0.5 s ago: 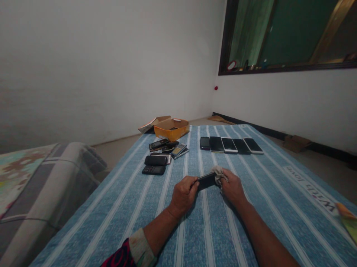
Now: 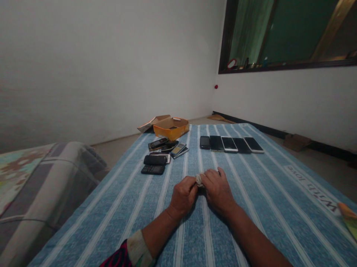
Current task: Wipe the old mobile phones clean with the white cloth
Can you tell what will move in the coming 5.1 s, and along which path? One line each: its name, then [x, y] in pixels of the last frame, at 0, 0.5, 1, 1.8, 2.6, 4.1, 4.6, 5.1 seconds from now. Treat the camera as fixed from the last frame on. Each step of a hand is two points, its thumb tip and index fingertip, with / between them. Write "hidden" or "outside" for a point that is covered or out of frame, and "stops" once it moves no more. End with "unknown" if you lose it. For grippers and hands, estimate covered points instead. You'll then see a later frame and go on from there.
white cloth: [199, 180] [212, 178] [219, 178] [198, 179] [218, 176] [219, 179] [221, 179] [196, 182]
right hand: [204, 183]/[198, 180] [213, 180]/[209, 180] [219, 177]/[212, 174] [202, 183]/[197, 179] [217, 176]/[212, 172] [218, 178]/[213, 177] [217, 176]/[213, 175] [202, 184]/[196, 183]

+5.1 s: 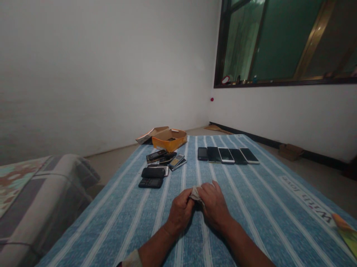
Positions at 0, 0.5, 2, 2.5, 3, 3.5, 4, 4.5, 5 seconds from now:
black smartphone: [203, 195] [202, 196] [202, 195] [204, 193] [208, 190] [209, 189] [206, 191] [204, 193] [200, 195]
white cloth: [196, 195] [209, 191] [212, 191] [222, 186] [195, 191] [198, 194] [202, 200] [219, 197] [201, 190]
right hand: [201, 197]/[195, 196] [209, 192]/[207, 194] [212, 187]/[210, 191] [224, 180]/[221, 175] [198, 205]/[190, 191] [201, 199]/[192, 197] [203, 198]/[199, 197] [219, 189]/[216, 190] [206, 192]/[200, 185]

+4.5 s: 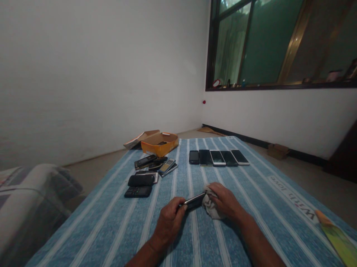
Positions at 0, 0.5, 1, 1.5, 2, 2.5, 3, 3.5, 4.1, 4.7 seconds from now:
black smartphone: [195, 201] [190, 203] [191, 203] [191, 202] [194, 206] [189, 206] [191, 208] [190, 206] [181, 203] [174, 207]
white cloth: [211, 203] [192, 198] [197, 200] [204, 196] [202, 193] [193, 197] [196, 199] [198, 202] [189, 209] [189, 214]
left hand: [185, 205]/[187, 207] [185, 207]/[189, 208] [185, 206]/[188, 209] [183, 205]/[185, 206] [190, 210]/[193, 212] [190, 212]/[193, 211] [188, 201]/[191, 194] [190, 199]/[192, 198] [178, 199]/[174, 205] [165, 210]/[158, 216]
right hand: [211, 195]/[208, 197] [197, 200]/[191, 192] [195, 201]/[194, 199] [203, 189]/[204, 195] [202, 192]/[199, 190] [193, 200]/[188, 194] [197, 192]/[192, 188] [201, 186]/[195, 190] [189, 201]/[186, 202] [189, 207]/[191, 210]

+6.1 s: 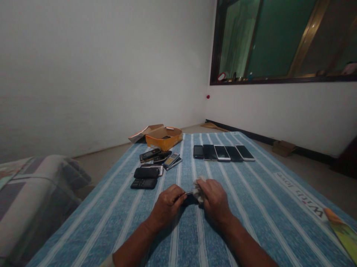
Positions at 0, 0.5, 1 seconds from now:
white cloth: [198, 192] [189, 196] [190, 203]
left hand: [184, 195]/[185, 201] [185, 197]/[188, 188] [186, 198]/[191, 195]
right hand: [203, 191]/[195, 185] [191, 202]/[184, 196] [194, 199]/[187, 198]

